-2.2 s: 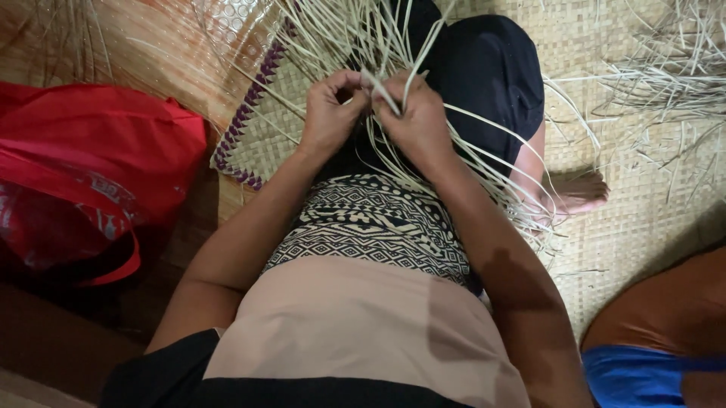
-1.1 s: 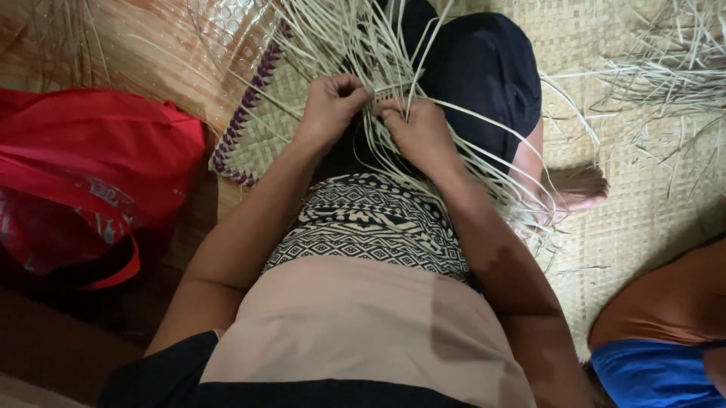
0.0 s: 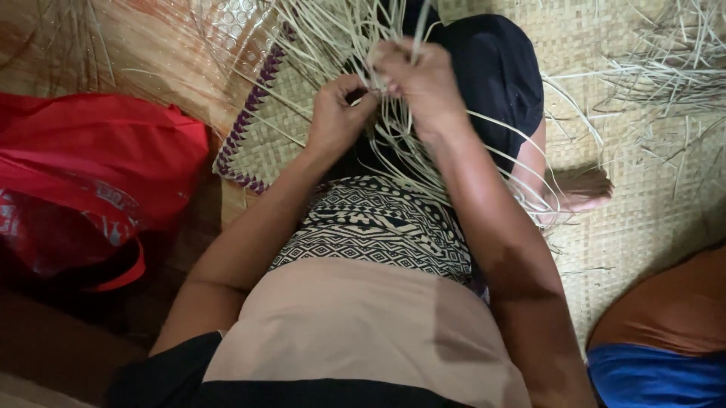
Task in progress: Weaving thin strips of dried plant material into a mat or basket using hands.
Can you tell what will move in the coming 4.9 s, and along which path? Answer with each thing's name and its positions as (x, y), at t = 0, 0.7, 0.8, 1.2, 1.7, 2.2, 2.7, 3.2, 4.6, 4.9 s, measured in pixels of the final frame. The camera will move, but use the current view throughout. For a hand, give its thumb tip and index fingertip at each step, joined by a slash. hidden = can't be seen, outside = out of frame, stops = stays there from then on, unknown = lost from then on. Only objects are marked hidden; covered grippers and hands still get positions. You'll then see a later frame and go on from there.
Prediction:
partly woven bundle of dried plant strips: (377, 86) (381, 87) (380, 87) (381, 92) (384, 90) (379, 86) (379, 82) (381, 85) (385, 91) (392, 88)
right hand: (377, 63)/(375, 49) (388, 101)/(387, 98) (391, 109)/(390, 103) (389, 111)/(385, 102) (394, 110)/(389, 108) (389, 90)/(391, 88) (395, 83)/(390, 74) (394, 75)/(399, 74) (388, 112)/(396, 106) (405, 92)/(411, 81)

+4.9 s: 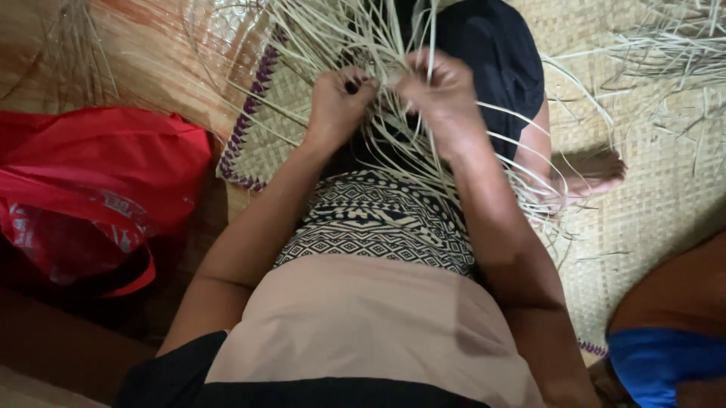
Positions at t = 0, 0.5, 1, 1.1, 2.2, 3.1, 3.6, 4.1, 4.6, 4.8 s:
left hand: (373, 85)/(375, 92) (370, 85)/(375, 90) (376, 91)/(373, 93) (377, 90)/(377, 84) (375, 86)/(384, 79) (378, 86)/(383, 91) (379, 87)/(382, 89) (380, 88)/(382, 85) (385, 91)/(387, 81) (387, 91)/(390, 84)
right hand: (391, 82)/(396, 71) (387, 101)/(388, 108) (387, 73)/(383, 72) (387, 65)/(382, 59) (389, 108)/(392, 107) (398, 104)/(408, 114) (399, 89)/(399, 100) (395, 75)/(398, 69) (393, 70)/(389, 66) (396, 77)/(399, 70)

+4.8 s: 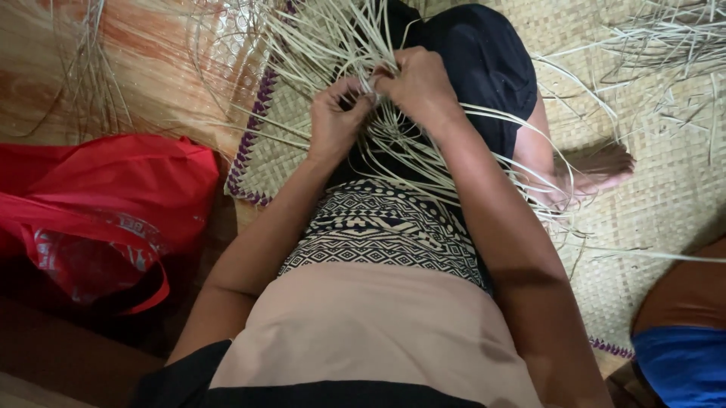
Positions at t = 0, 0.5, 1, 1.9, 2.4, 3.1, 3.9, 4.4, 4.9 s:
right hand: (382, 84)/(386, 78) (383, 89)/(384, 83) (380, 95)/(377, 86) (384, 112)/(387, 106) (395, 102)/(411, 111) (400, 102)/(412, 110) (382, 76)/(388, 66) (388, 107)/(401, 115) (395, 104)/(410, 112)

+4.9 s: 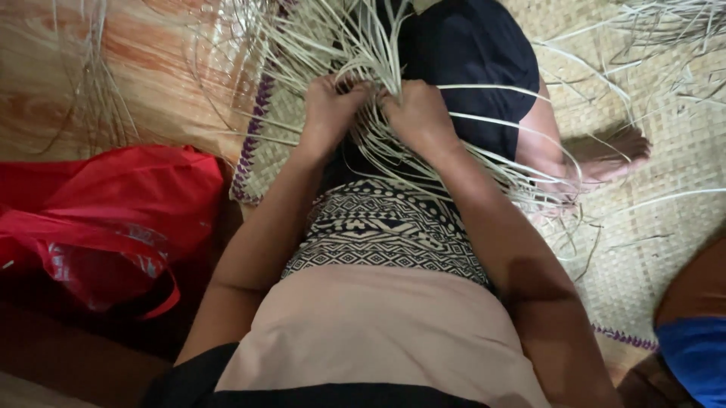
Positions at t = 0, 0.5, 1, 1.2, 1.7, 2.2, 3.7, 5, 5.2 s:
right hand: (387, 100)/(403, 107) (380, 103)/(386, 117) (377, 59)/(370, 66) (372, 49)/(370, 40) (368, 65)/(372, 63) (380, 78)/(377, 76) (380, 103)/(383, 100) (378, 57)/(377, 61) (391, 65)/(396, 68)

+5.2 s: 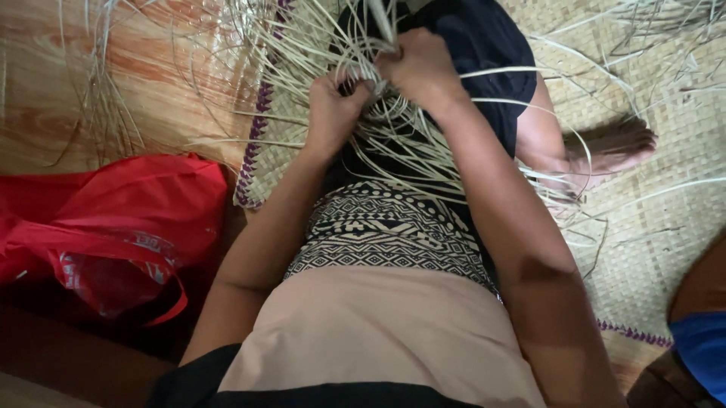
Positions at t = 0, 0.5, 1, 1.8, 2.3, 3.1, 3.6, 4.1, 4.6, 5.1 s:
partly woven bundle of dried plant strips: (371, 78) (370, 81) (372, 80) (378, 75) (376, 83) (374, 82) (377, 80) (350, 84) (366, 93) (352, 94)
left hand: (370, 88)/(376, 86) (377, 91)/(379, 84) (366, 88)/(373, 85) (374, 90)/(378, 90) (369, 89)/(376, 84) (385, 89)/(382, 97) (367, 89)/(371, 73) (314, 28)/(314, 23) outside (321, 108)/(330, 102)
right hand: (386, 64)/(392, 67) (381, 74)/(380, 69) (383, 97)/(392, 102) (399, 97)/(401, 96) (389, 110)/(399, 112) (390, 61)/(389, 53) (358, 121)/(377, 88) (465, 203)/(455, 178) (536, 245)/(529, 237) (409, 107)/(422, 83)

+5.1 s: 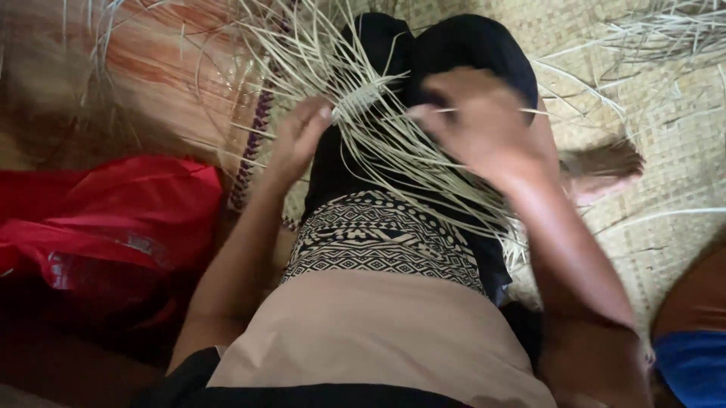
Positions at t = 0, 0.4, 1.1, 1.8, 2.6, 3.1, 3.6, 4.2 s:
partly woven bundle of dried plant strips: (358, 100) (351, 111) (354, 106) (420, 121) (420, 108) (421, 102) (418, 98) (450, 115)
left hand: (328, 112)/(337, 107) (321, 116)/(330, 76) (305, 44)/outside (458, 149)/(476, 106) (450, 133)/(459, 97) (446, 132)/(460, 102) (443, 131)/(457, 100) (492, 128)/(516, 96)
right hand: (416, 113)/(428, 91) (372, 163)/(375, 153) (370, 151)/(371, 157) (573, 77)/(550, 71) (569, 79)/(576, 69) (677, 35)/(676, 31) (664, 37)/(666, 6) (583, 135)/(590, 139)

